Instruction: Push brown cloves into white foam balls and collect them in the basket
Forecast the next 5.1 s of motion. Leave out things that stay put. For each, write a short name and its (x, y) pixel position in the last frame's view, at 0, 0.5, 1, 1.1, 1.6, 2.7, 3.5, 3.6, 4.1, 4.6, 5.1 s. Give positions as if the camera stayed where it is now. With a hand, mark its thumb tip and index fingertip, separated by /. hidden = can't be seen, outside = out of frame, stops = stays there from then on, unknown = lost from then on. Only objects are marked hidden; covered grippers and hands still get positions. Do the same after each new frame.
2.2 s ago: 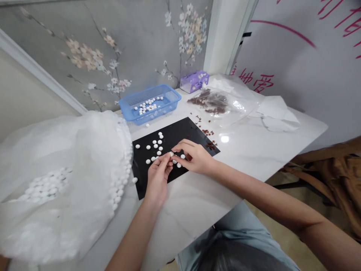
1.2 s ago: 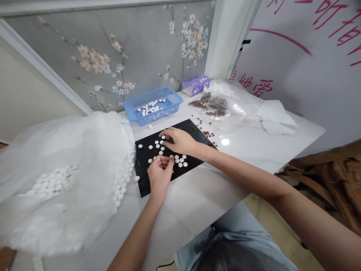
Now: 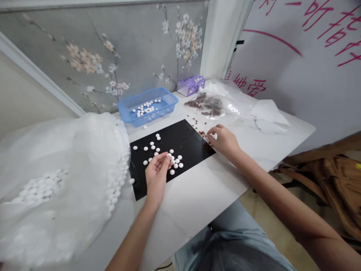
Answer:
white foam ball: (159, 139) (159, 139) (159, 139) (159, 139) (159, 139) (159, 139) (159, 139) (158, 138) (161, 148) (165, 155) (165, 154)
white foam ball: (157, 135) (157, 135) (157, 135) (157, 135) (157, 135) (157, 135) (157, 135) (157, 135) (155, 130) (154, 124) (154, 124)
left hand: (171, 156)/(169, 153) (172, 156)/(170, 154) (171, 156)/(170, 154) (171, 156)/(170, 154) (169, 156)/(168, 152) (170, 156)/(170, 153) (168, 157)/(168, 157) (170, 159)/(168, 159) (161, 157)/(157, 149) (168, 155)/(166, 153) (167, 156)/(164, 151)
right hand: (209, 135)/(208, 136) (208, 135)/(206, 136) (207, 136)/(204, 137) (206, 136)/(204, 137) (173, 149)/(176, 153) (170, 151)/(173, 154) (164, 140)/(165, 138) (160, 139)/(164, 137) (163, 149)/(164, 149) (188, 132)/(184, 131) (185, 131)/(184, 133)

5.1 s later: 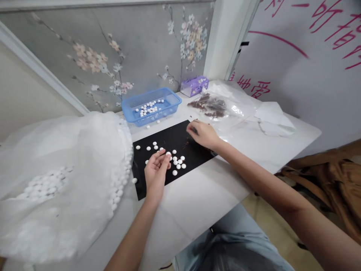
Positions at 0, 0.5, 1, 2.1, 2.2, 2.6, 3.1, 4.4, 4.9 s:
white foam ball: (156, 147) (156, 147) (156, 147) (156, 147) (156, 147) (156, 147) (155, 146) (170, 155) (174, 155)
white foam ball: (155, 143) (155, 143) (155, 143) (155, 143) (155, 143) (155, 143) (153, 141) (142, 131) (142, 131)
left hand: (170, 156)/(167, 151) (171, 155)/(170, 153) (172, 155)/(170, 152) (171, 156)/(170, 153) (171, 156)/(170, 153) (170, 156)/(168, 153) (169, 157)/(168, 159) (174, 157)/(169, 156) (174, 156)/(173, 152)
right hand: (188, 131)/(187, 133) (174, 150)/(173, 151) (174, 157)/(172, 152) (173, 158)/(171, 155) (173, 158)/(171, 156) (174, 154)/(172, 152) (156, 147)/(156, 146) (191, 137)/(188, 139) (175, 146)/(175, 149)

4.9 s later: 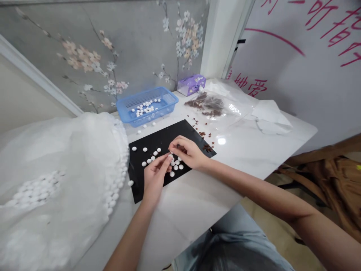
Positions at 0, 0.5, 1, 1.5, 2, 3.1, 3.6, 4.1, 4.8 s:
white foam ball: (130, 183) (130, 183) (130, 183) (130, 183) (130, 183) (130, 183) hidden hidden (172, 159)
right hand: (172, 148)/(171, 151) (171, 152)/(170, 154) (171, 156)/(170, 155) (171, 158)/(170, 155) (170, 159)/(169, 157) (138, 176)/(142, 173) (141, 174)/(139, 178) (137, 162)/(131, 160) (215, 149)/(212, 150)

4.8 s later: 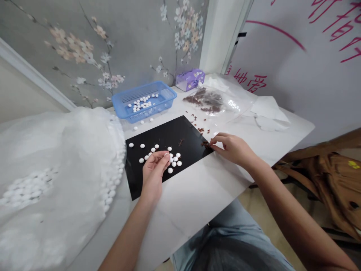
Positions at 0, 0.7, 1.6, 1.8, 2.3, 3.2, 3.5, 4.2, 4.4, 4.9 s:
white foam ball: (170, 156) (168, 153) (164, 152) (164, 152) (164, 152) (163, 153) (158, 153) hidden hidden hidden
white foam ball: (142, 146) (142, 146) (142, 146) (142, 146) (142, 146) (142, 146) (142, 146) (147, 141) (166, 156) (175, 157)
left hand: (169, 155)/(167, 154) (167, 153)/(166, 151) (163, 152)/(165, 152) (162, 152)/(164, 152) (162, 153)/(164, 153) (160, 153)/(161, 152) (158, 153)/(158, 152) (154, 154)/(150, 148) (162, 153)/(160, 148) (177, 158)/(172, 152)
right hand: (214, 145)/(210, 146) (202, 143)/(203, 144) (170, 145)/(163, 145) (171, 148)/(163, 148) (169, 153)/(164, 150) (165, 155)/(165, 151) (162, 151)/(156, 148) (147, 145)/(145, 141) (168, 159)/(165, 154) (201, 146)/(203, 143)

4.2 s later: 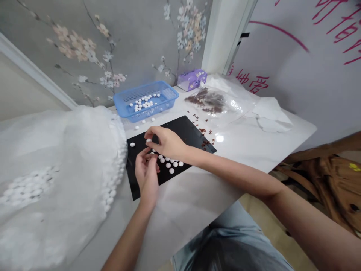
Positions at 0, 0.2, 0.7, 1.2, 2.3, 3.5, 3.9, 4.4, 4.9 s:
white foam ball: (149, 141) (168, 156) (177, 157) (170, 152) (167, 152) (163, 160) hidden hidden hidden
white foam ball: (133, 145) (133, 145) (133, 145) (133, 145) (133, 145) hidden (159, 150) (174, 154) (169, 152)
left hand: (156, 154)/(152, 148) (163, 152)/(162, 147) (179, 159)/(174, 152) (169, 153)/(168, 149) (165, 153)/(166, 153) (165, 158)/(160, 155) (157, 153)/(160, 149) (174, 155)/(174, 152) (169, 153)/(169, 150)
right hand: (149, 145)/(146, 141) (169, 159)/(167, 154) (203, 146)/(205, 144) (208, 140)/(207, 143) (171, 154)/(167, 152) (129, 147)/(130, 145) (161, 153)/(156, 151) (215, 140)/(213, 140) (178, 148)/(182, 152)

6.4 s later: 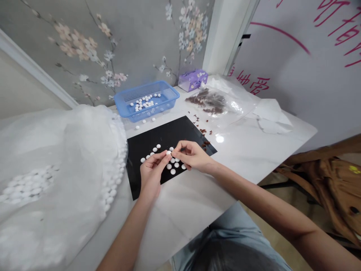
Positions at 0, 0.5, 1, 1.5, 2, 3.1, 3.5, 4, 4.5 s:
white foam ball: (153, 119) (153, 119) (153, 119) (146, 120) (160, 151) (164, 152) (163, 152) (164, 152) (166, 153)
white foam ball: (169, 153) (168, 152) (157, 150) (161, 156) hidden hidden hidden hidden hidden
left hand: (170, 156)/(166, 152) (169, 156)/(166, 152) (160, 152)/(157, 149) (163, 158)/(161, 156) (161, 154)/(160, 148) (163, 152)/(160, 150) (163, 153)/(159, 150) (163, 154)/(161, 150) (167, 154)/(165, 151)
right hand: (169, 156)/(177, 155) (168, 154)/(175, 155) (160, 134)/(163, 136) (145, 123)/(146, 122) (166, 156)/(161, 156) (197, 122)/(194, 121) (191, 123)/(191, 125) (172, 146)/(175, 149) (170, 149)/(172, 152)

